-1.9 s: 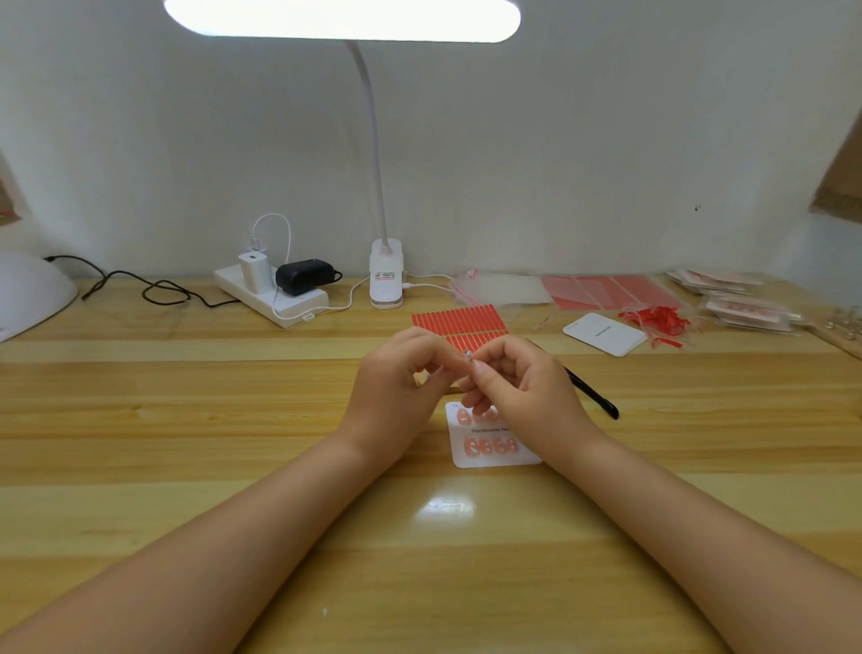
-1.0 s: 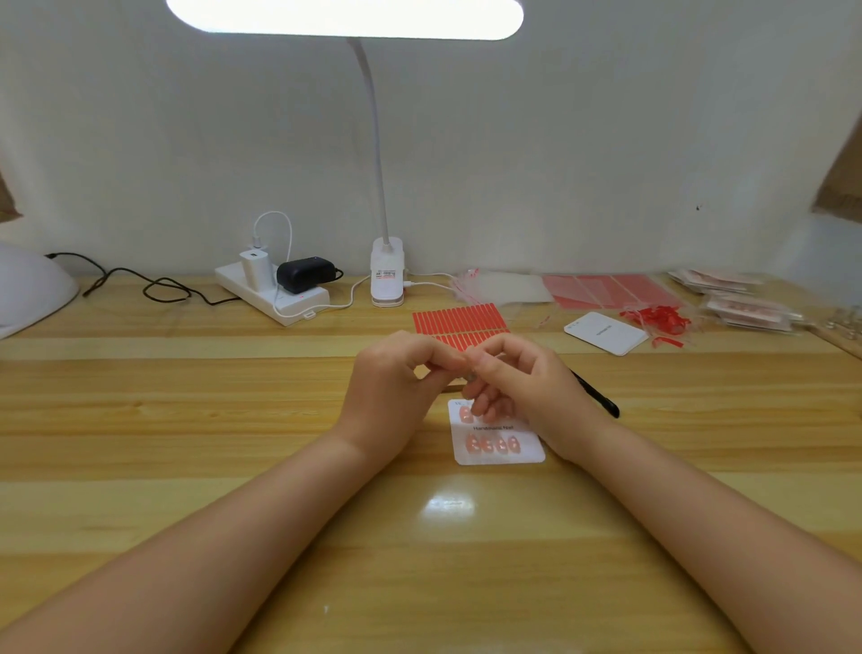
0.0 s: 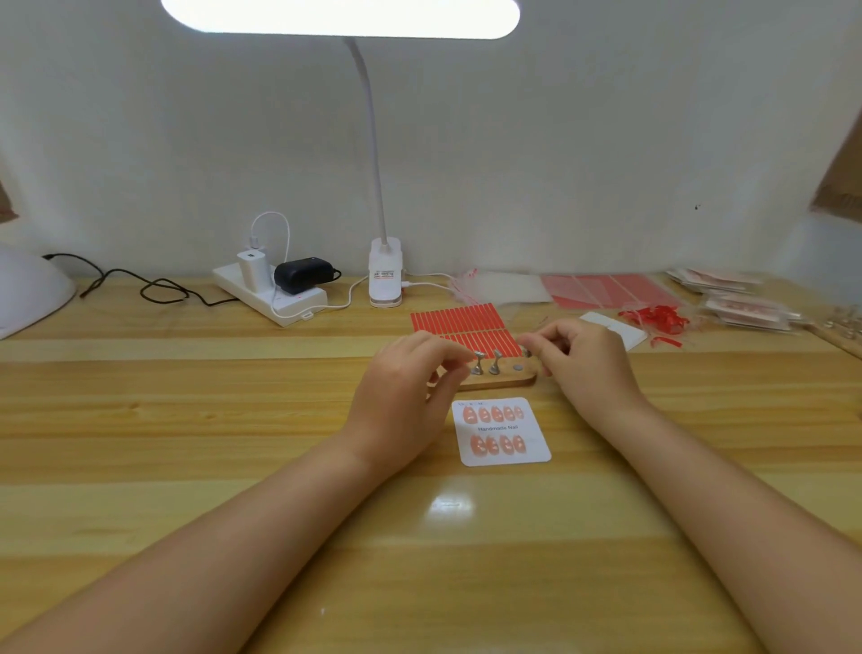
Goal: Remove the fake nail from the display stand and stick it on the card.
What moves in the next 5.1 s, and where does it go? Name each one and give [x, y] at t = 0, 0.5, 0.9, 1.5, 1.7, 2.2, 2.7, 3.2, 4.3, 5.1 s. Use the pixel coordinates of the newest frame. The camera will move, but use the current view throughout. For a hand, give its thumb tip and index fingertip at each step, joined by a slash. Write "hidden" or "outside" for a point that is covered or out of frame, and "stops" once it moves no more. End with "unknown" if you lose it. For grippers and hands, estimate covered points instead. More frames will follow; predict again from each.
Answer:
white nail display card: [500, 430] [500, 430] [500, 430] [500, 430] [500, 430] [500, 430] [500, 430] [500, 430] [465, 390] [477, 311]
pink fake nail: [473, 360] [472, 359] [462, 350] [460, 338] [462, 342] [466, 350] [474, 343] [475, 358] hidden [482, 329]
left hand: [462, 369]/[466, 360] [469, 362]/[470, 357] [461, 353]/[469, 353] [455, 334]/[470, 333] [460, 337]/[474, 347] [462, 342]/[475, 360] [468, 352]/[474, 311] [472, 358]/[473, 350] [441, 332]/[440, 318] [471, 328]/[465, 326]
right hand: [518, 333]/[528, 352] [504, 347]/[511, 365] [507, 354]/[512, 368] [460, 339]/[465, 355] [457, 348]/[462, 363] [460, 359]/[465, 374] [471, 341]/[474, 358] [481, 353]/[494, 366] [494, 416]/[488, 373] [489, 319]/[483, 328]

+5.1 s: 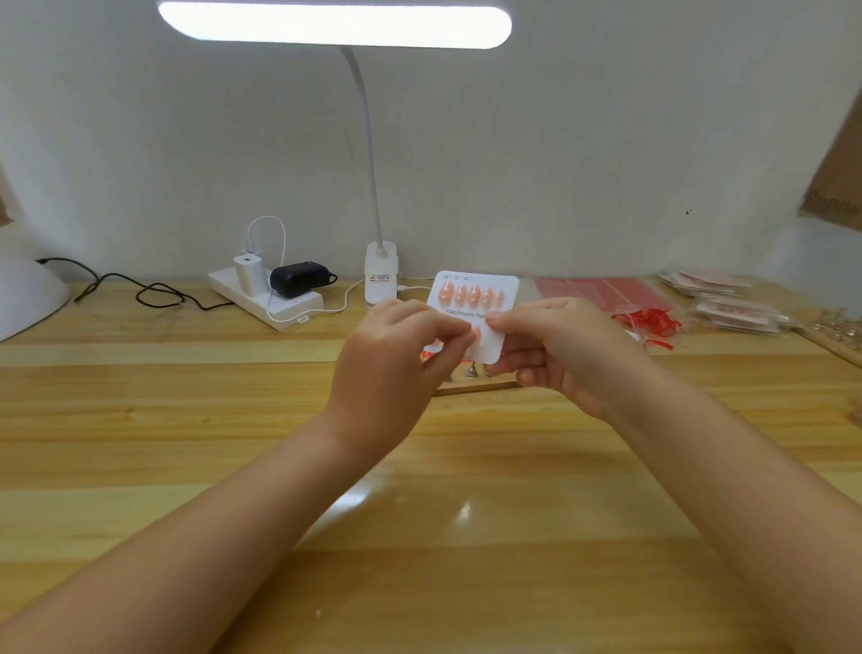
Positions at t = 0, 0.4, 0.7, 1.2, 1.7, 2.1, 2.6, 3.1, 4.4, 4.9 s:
white nail display card: [470, 316] [468, 318] [470, 321] [469, 320] [469, 323] [472, 325] [460, 307] [452, 293] [442, 296] [443, 298]
left hand: [465, 331]/[459, 330] [475, 325]/[457, 345] [481, 329]/[459, 354] [474, 325]/[466, 339] [467, 328]/[464, 344] [464, 334]/[472, 349] [431, 297]/[445, 300] [466, 306]/[460, 296] [458, 310]/[456, 307] [468, 321]/[467, 322]

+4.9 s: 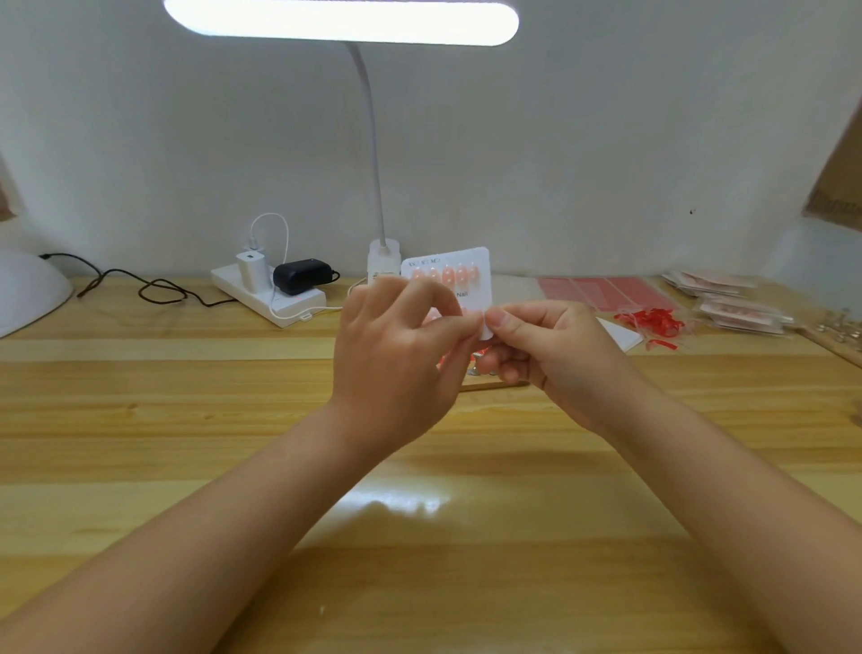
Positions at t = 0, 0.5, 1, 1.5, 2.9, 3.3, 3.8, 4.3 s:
white nail display card: [448, 295] [456, 289] [450, 289] [439, 297] [448, 290] [456, 310] [465, 339] [466, 347]
pink fake nail: hidden [490, 312] [483, 311] hidden [480, 313] [486, 330] hidden hidden
left hand: [472, 319]/[471, 320] [433, 293]/[446, 296] [449, 308]/[430, 276] [452, 305]/[446, 307] [455, 310]/[459, 291] [426, 316]/[434, 316] [438, 340]/[444, 341] [439, 348]/[444, 349]
right hand: [486, 313]/[470, 332] [493, 310]/[481, 327] [494, 311]/[476, 326] [479, 318]/[461, 338] [491, 314]/[474, 330] [497, 329]/[485, 345] [488, 351]/[488, 371] [484, 360]/[488, 380]

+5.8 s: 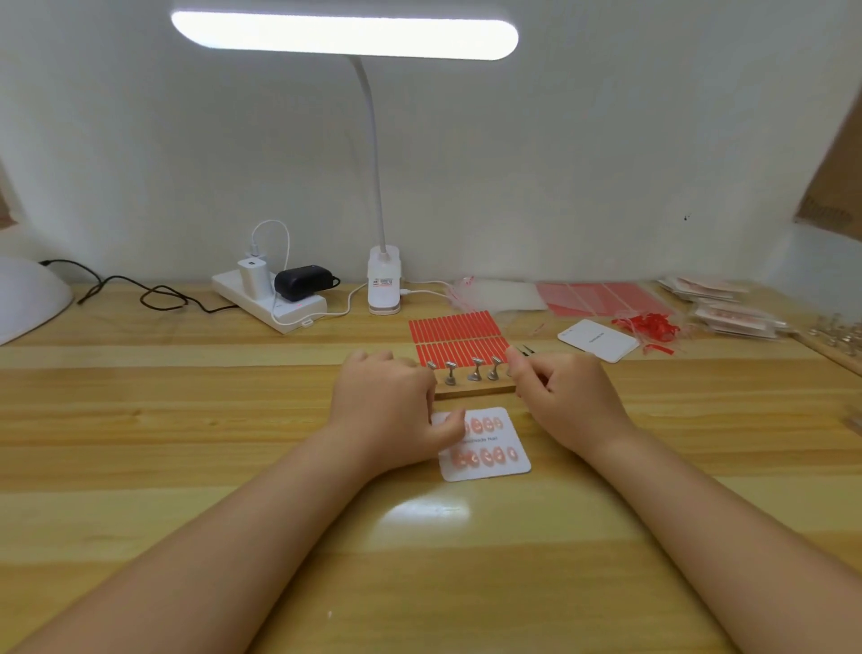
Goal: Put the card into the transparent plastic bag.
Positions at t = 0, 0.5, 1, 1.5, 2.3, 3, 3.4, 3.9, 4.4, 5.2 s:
white nail display card: [481, 444] [481, 444] [481, 444] [481, 444] [481, 444] [481, 444] [495, 440] [462, 468] [447, 357] [460, 326]
pink fake nail: [512, 454] [512, 454] [512, 454] [512, 454] [512, 454] [512, 454] [518, 451] [491, 472] [476, 373] hidden
transparent plastic bag: hidden hidden hidden [511, 244] [481, 316] [551, 279] [548, 292] [536, 302] [562, 295] [559, 306]
left hand: [466, 405]/[425, 407] [443, 357]/[413, 402] [447, 357]/[415, 401] [441, 351]/[421, 392] [436, 341]/[437, 328] [516, 470]/[487, 405] [510, 460]/[497, 396] [483, 502]/[443, 427] [468, 386]/[450, 308] [456, 336]/[465, 332]
right hand: [508, 348]/[535, 403] [522, 308]/[526, 319] [497, 314]/[512, 322] [529, 266]/[535, 271] [474, 356]/[477, 342] [537, 307]/[532, 319] [535, 301]/[533, 325] [520, 313]/[520, 343] [538, 307]/[544, 328] [514, 303]/[521, 324]

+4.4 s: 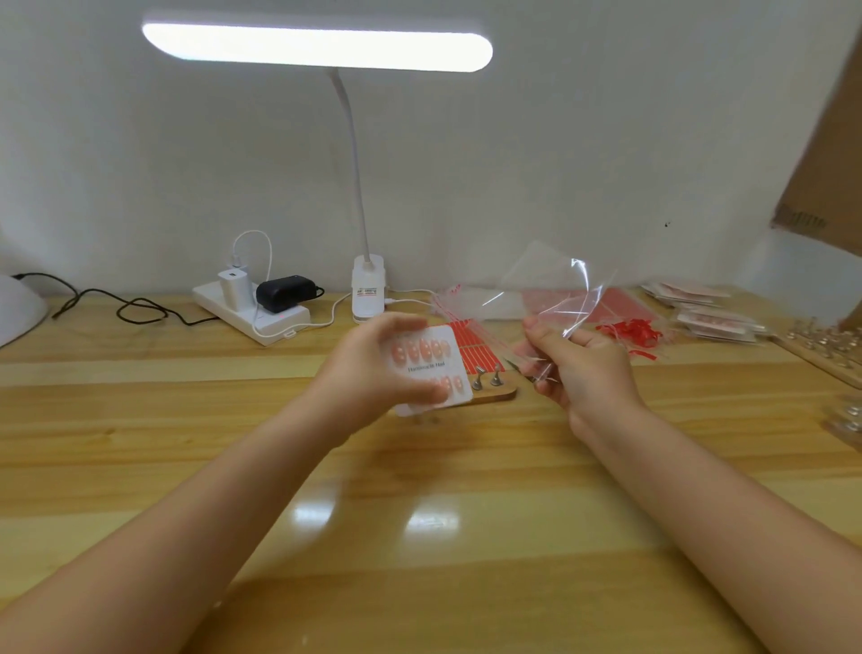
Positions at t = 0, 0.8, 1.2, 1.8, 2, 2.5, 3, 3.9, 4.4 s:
white nail display card: [428, 368] [440, 337] [443, 340] [458, 338] [463, 344] [466, 341] [475, 329] [511, 314] [471, 319]
transparent plastic bag: [543, 303] [539, 315] [475, 340] [480, 352] [483, 357] [484, 347] [485, 341] [498, 325] [444, 313]
left hand: [449, 398]/[431, 318] [436, 347]/[444, 343] [429, 343]/[449, 341] [437, 354]/[455, 355] [446, 366]/[459, 365] [439, 354]/[456, 347] [461, 344]/[459, 340] [461, 339]/[473, 331] [435, 299]/[436, 321]
right hand: [519, 317]/[525, 337] [494, 313]/[501, 334] [461, 334]/[455, 348] [473, 332]/[469, 346] [469, 336]/[465, 351] [483, 318]/[462, 356] [479, 308]/[456, 349] [479, 324]/[449, 370] [485, 315]/[525, 275]

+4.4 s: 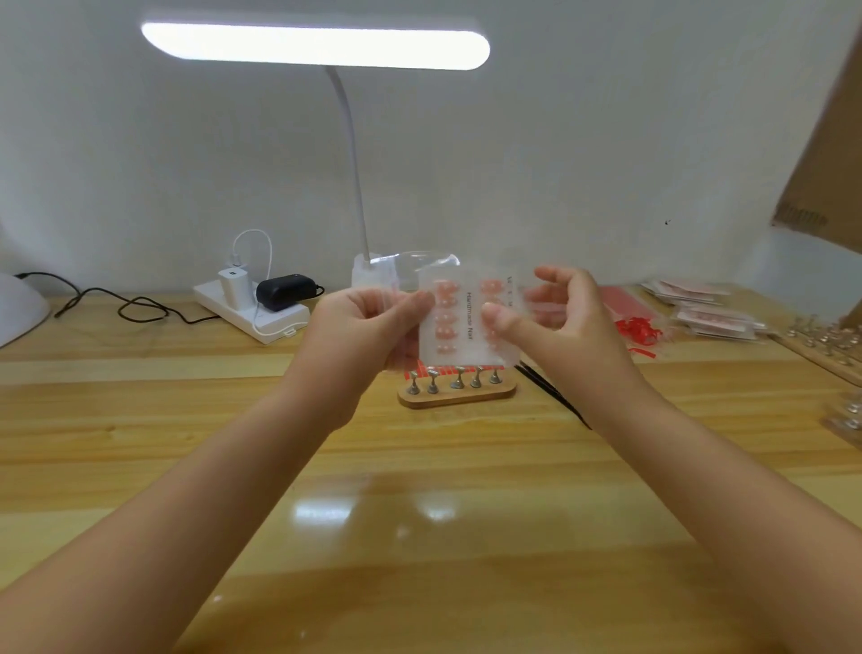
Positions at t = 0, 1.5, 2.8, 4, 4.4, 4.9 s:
white nail display card: [469, 317] [516, 268] [520, 268] [433, 402] stops
transparent plastic bag: [442, 310] [501, 279] [504, 279] [430, 422] [433, 436] [426, 440]
thin adhesive backing strip: hidden [445, 298] [436, 297] [451, 341] [502, 324] hidden
left hand: [432, 296]/[434, 318] [463, 325]/[468, 330] [435, 330]/[442, 351] [439, 321]/[432, 336] [446, 328]/[448, 336] [386, 367]/[386, 373]
right hand: [483, 312]/[523, 273] [481, 322]/[481, 328] [461, 335]/[457, 323] [458, 351]/[460, 305] [499, 317]/[499, 331] [661, 331]/[652, 334]

